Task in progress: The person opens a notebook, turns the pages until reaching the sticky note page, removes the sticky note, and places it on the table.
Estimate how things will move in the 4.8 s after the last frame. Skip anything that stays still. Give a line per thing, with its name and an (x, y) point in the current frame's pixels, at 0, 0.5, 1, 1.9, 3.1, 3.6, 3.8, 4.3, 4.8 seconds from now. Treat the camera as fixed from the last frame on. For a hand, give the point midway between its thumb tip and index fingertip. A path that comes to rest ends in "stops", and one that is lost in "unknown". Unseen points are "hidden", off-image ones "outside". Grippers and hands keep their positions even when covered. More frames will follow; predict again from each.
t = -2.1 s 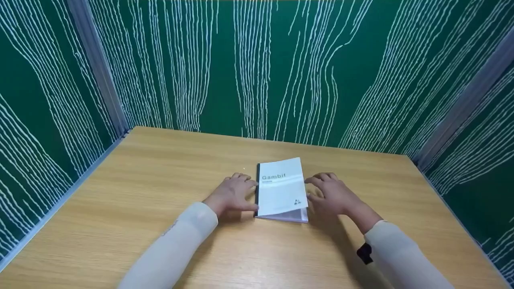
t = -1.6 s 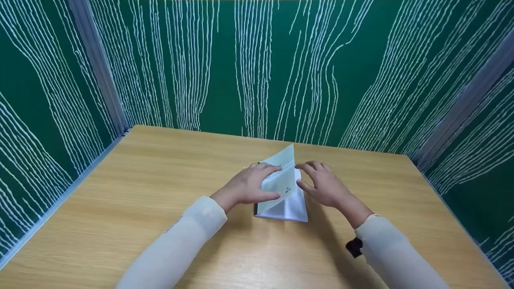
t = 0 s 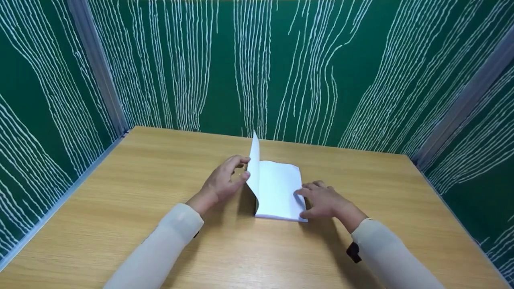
left hand: (261, 166) (254, 163) stops
right hand: (306, 203) (307, 204) (307, 172) (303, 172) (303, 174) (302, 174) (302, 174) (303, 170) (301, 161)

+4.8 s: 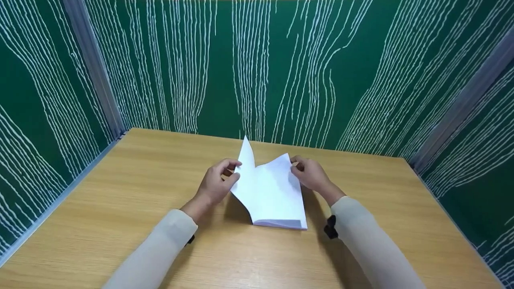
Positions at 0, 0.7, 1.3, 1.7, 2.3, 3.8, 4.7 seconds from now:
right hand: (300, 164) (279, 172) (269, 169) (263, 172) (267, 173) (303, 180) (302, 182)

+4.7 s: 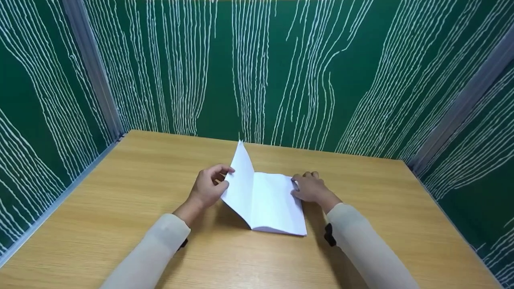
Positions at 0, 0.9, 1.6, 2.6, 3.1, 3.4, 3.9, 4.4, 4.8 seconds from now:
right hand: (302, 184) (301, 180) (288, 178) (267, 185) (260, 188) (261, 188) (287, 181) (300, 179) (301, 183)

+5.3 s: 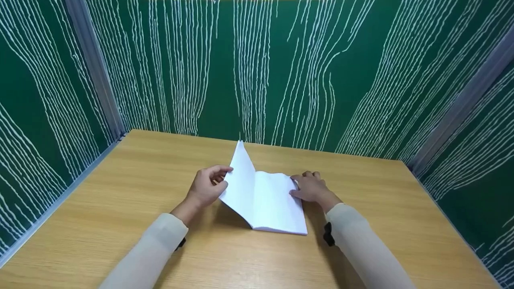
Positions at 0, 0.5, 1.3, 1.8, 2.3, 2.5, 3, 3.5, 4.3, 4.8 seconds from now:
right hand: (300, 183) (300, 183) (301, 177) (288, 176) (277, 185) (275, 185) (270, 184) (263, 189) (288, 182) (302, 183)

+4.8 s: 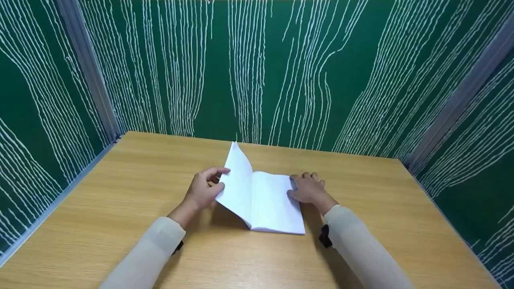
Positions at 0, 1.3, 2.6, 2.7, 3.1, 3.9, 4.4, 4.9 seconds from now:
right hand: (299, 183) (298, 182) (279, 179) (277, 181) (274, 184) (277, 180) (272, 180) (262, 185)

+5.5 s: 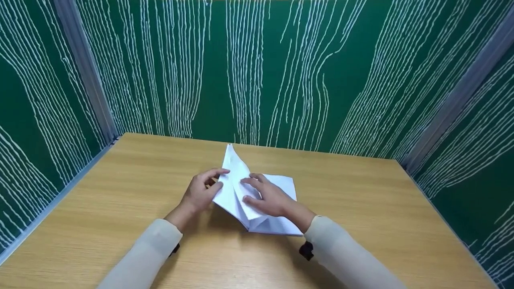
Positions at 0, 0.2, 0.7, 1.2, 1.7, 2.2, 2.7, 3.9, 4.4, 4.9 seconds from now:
right hand: (251, 188) (247, 190) (254, 185) (288, 180) (299, 183) (298, 183) (298, 183) (287, 182) (277, 187) (265, 190)

